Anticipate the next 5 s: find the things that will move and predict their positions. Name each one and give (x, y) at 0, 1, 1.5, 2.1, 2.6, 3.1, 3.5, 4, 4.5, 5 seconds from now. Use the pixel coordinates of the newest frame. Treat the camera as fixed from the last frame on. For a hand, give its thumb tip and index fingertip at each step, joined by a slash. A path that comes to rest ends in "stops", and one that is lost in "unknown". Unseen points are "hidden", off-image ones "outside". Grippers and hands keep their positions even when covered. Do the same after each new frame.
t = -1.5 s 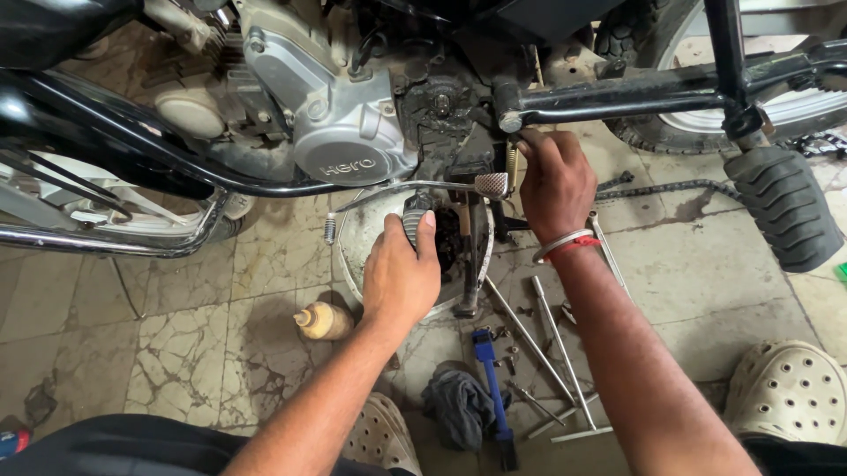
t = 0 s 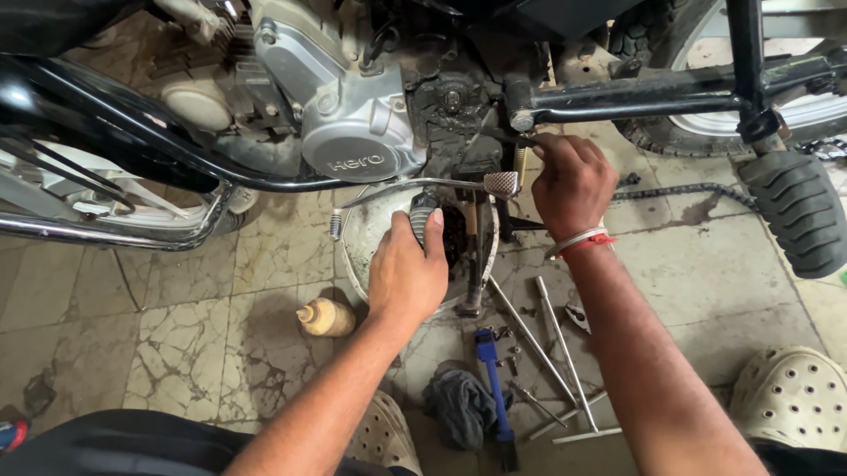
flat dark metal scraper tool: (506, 136) (483, 125) (476, 136) (452, 141) (466, 126) (446, 141) (450, 132) (436, 127) (467, 117) (446, 123)
left hand: (437, 217)/(408, 222) (438, 216)/(409, 219) (438, 218)/(410, 223) (432, 221)/(411, 229) (432, 221)/(408, 222) (427, 227)/(402, 217) (427, 225)/(401, 217) (423, 223)/(401, 221) (421, 217)/(392, 214) (418, 221)/(391, 217)
right hand: (548, 147)/(541, 142) (520, 146)/(516, 138) (510, 154)/(508, 142) (469, 179)/(480, 169) (468, 156)/(478, 151) (451, 162)/(456, 158) (454, 151)/(458, 157) (448, 142)/(455, 150) (473, 145)/(483, 146) (454, 147)/(461, 154)

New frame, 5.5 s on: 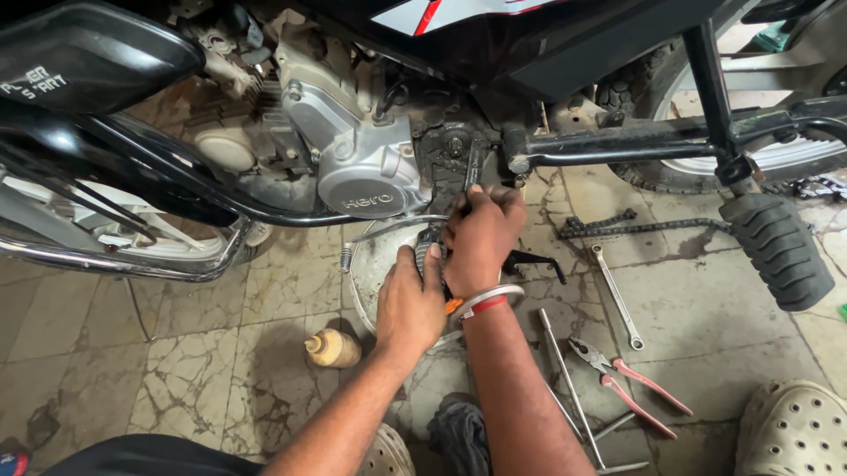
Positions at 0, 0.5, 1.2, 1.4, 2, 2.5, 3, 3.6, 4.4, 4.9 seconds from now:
flat dark metal scraper tool: (474, 169) (481, 174) (471, 169) (467, 173) (468, 168) (454, 164) (435, 168) (448, 163) (498, 188) (520, 235)
left hand: (434, 251)/(414, 254) (434, 252)/(408, 249) (461, 287)/(413, 257) (463, 289)/(413, 257) (444, 263)/(417, 258) (436, 253)/(413, 248) (414, 250)/(420, 251) (424, 258)/(414, 245) (422, 249)/(415, 243) (421, 249)/(416, 244)
right hand: (480, 185)/(488, 189) (477, 192)/(488, 196) (466, 183)/(473, 186) (467, 193)/(476, 194) (475, 188)/(481, 191) (459, 195)/(470, 184) (444, 194)/(448, 188) (458, 190)/(466, 174) (516, 224)/(520, 213) (530, 295)/(514, 268)

